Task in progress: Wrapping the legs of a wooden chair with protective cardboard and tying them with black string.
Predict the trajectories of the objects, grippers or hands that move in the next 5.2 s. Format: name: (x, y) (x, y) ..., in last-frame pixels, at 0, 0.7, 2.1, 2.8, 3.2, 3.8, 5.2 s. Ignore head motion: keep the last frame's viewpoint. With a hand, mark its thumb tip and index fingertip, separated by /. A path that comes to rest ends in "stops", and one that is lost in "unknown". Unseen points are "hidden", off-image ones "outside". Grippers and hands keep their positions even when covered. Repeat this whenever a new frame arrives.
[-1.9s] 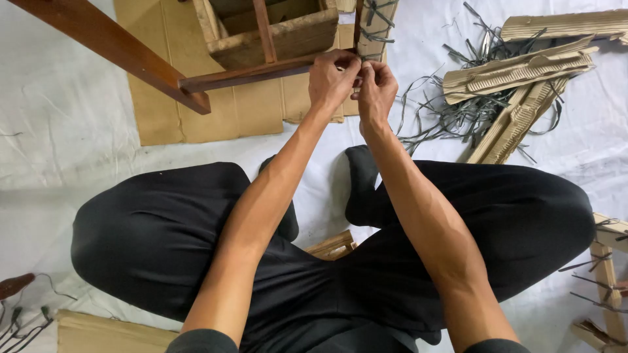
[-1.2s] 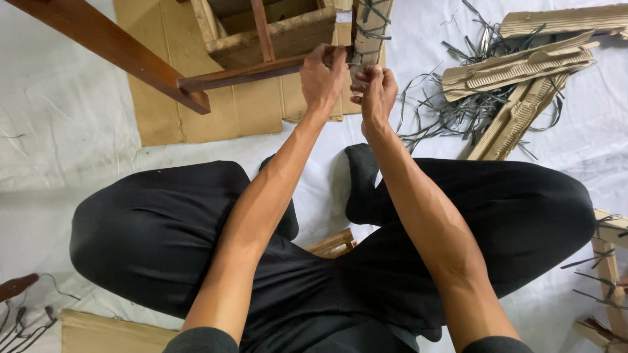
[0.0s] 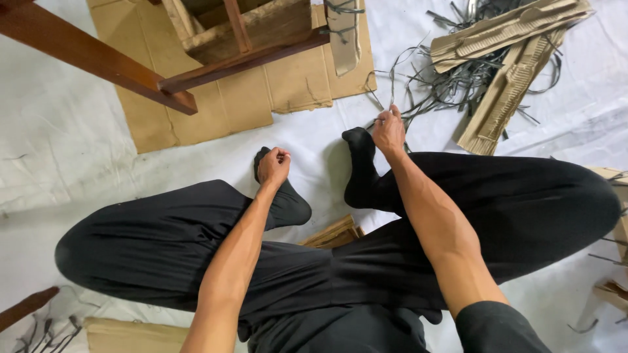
black string tie: hidden (395, 98) (251, 100) (260, 95) (331, 124) (374, 40) (320, 47)
left hand: (288, 155)/(286, 155) (290, 156)/(289, 157) (283, 131)/(284, 131) (262, 127)/(246, 113) (334, 145)/(331, 125) (311, 85)/(308, 67) (320, 64)/(315, 71)
right hand: (379, 120)/(379, 117) (381, 109)/(380, 104) (303, 157)/(300, 153) (325, 159)/(321, 154) (347, 117)/(338, 119) (379, 48)/(376, 52) (355, 67)/(356, 64)

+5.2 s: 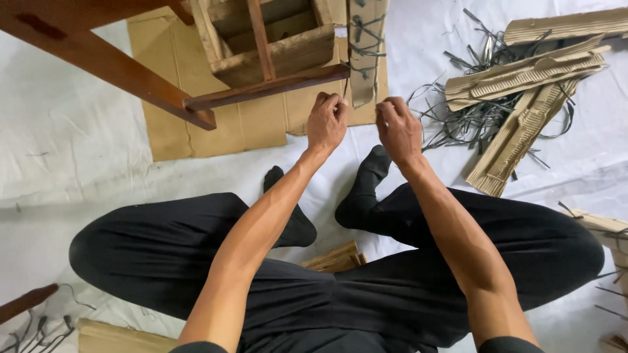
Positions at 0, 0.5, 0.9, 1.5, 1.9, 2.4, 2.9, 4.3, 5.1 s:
black string tie: (347, 88) (362, 101) (355, 96) (356, 93) (353, 94) (358, 97) (364, 89) (363, 96) (361, 96)
left hand: (346, 102)/(340, 107) (351, 111)/(346, 114) (353, 112)/(349, 114) (360, 104)/(357, 104) (352, 104)/(349, 92) (350, 108)/(351, 105) (352, 101)/(358, 87) (343, 91)/(344, 95) (359, 98)/(353, 92)
right hand: (380, 109)/(381, 107) (369, 107)/(374, 106) (366, 100)/(365, 92) (360, 103)/(352, 90) (359, 97)/(354, 91) (363, 96)/(364, 91) (364, 97)/(367, 92) (365, 100)/(368, 100) (365, 101)/(367, 100)

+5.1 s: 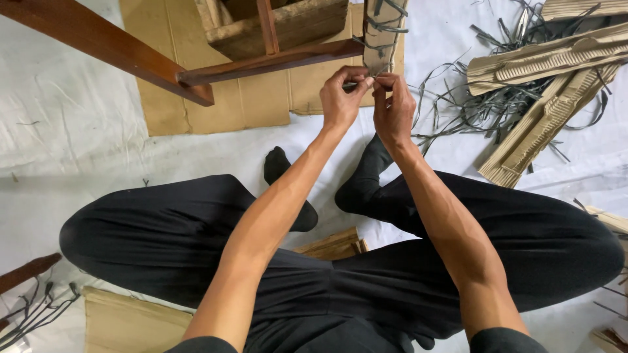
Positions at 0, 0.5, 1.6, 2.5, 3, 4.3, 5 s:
black string tie: (373, 78) (367, 74) (369, 51) stops
short black string: hidden hidden hidden hidden (451, 109) (294, 124) (303, 136)
left hand: (371, 79)/(364, 71) (353, 72)/(353, 71) (279, 116)/(276, 116) (269, 139)/(268, 140) (269, 141)/(268, 142) (291, 116)/(308, 122) (304, 125)/(316, 132)
right hand: (377, 83)/(380, 81) (372, 80)/(375, 82) (457, 112)/(449, 118) (420, 117)/(430, 106) (442, 113)/(452, 109) (306, 154)/(302, 146) (497, 96)/(506, 94)

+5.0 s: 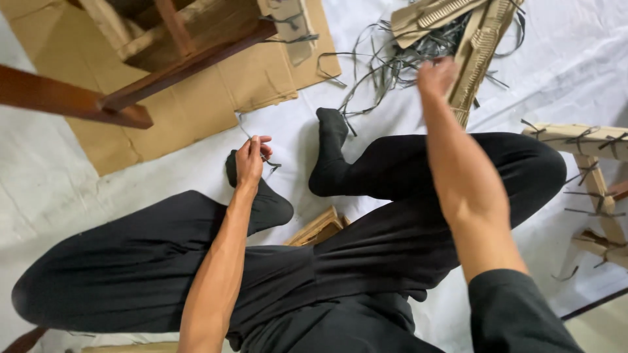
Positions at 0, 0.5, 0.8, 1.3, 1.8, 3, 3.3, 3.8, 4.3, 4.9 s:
corrugated cardboard strip: (479, 54) (479, 51) (488, 36) (203, 94) (129, 74) stops
short black string: (257, 147) (264, 144) (270, 139) (153, 161) outside (116, 98) (122, 99) (121, 99) (129, 101) (121, 99)
left hand: (255, 136)/(269, 140) (266, 138)/(278, 142) (274, 139)/(280, 143) (98, 119)/(113, 120) outside (100, 98)/(84, 72) (97, 99)/(85, 71) (96, 98)/(85, 77) (107, 99)/(95, 79) (105, 93)/(102, 87)
right hand: (429, 64)/(436, 60) (450, 82)/(461, 87) (492, 59)/(495, 57) (293, 37)/(276, 13) (195, 1)/outside (212, 43)/(211, 21) (216, 41)/(205, 21) (206, 39)/(200, 30) (214, 40)/(208, 33) (205, 48)/(199, 33)

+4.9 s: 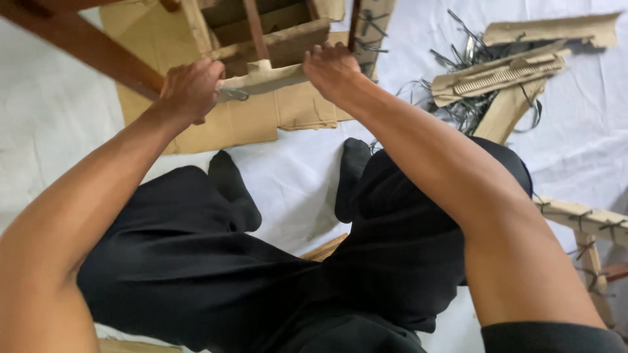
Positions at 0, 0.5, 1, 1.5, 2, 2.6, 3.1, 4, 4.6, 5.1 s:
corrugated cardboard strip: (263, 78) (265, 78) (217, 113) stops
short black string: (232, 93) (231, 96) (211, 44) (204, 58) (339, 16) (291, 148) (254, 170) (284, 189) (269, 203) (275, 193)
left hand: (222, 84)/(220, 79) (230, 97)/(222, 77) (196, 3)/(205, 36) unknown
right hand: (319, 72)/(316, 59) (317, 69)/(313, 58) (222, 65)/(214, 59) (245, 45)/(248, 60) (360, 13)/(358, 35) (295, 152)/(295, 152) (262, 177)/(266, 170) (283, 154)/(279, 158) (260, 183)/(257, 186) (267, 183)/(266, 184)

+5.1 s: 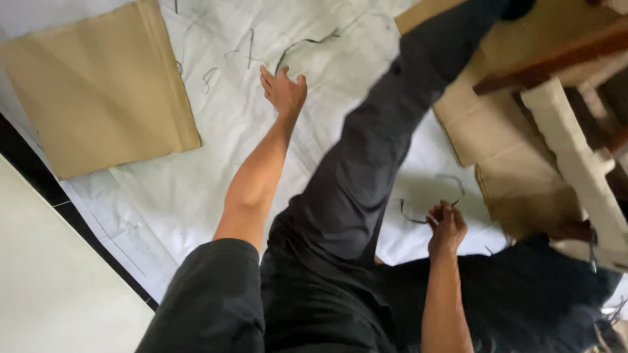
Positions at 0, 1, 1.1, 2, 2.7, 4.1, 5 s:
corrugated cardboard strip: (584, 167) (584, 167) (584, 167) (584, 167) (584, 167) (622, 212) outside
short black string: (437, 214) (501, 221) (505, 234) (510, 258) (475, 233) (503, 214) (505, 219)
curved black string: (289, 49) (472, 193) (478, 208) (480, 217) (468, 224) (475, 240) (463, 244)
left hand: (300, 77)/(285, 66) (471, 241)/(493, 227) (470, 244)/(491, 235) (371, 167)/(381, 153) (326, 163)/(302, 142) (437, 80)/(420, 70) (576, 185)/(606, 183)
right hand: (447, 203)/(442, 200) (504, 213)/(484, 199) (520, 221)/(497, 206) (506, 252)/(494, 248) (479, 230)/(471, 225) (584, 187)/(554, 189) (589, 187)/(561, 184)

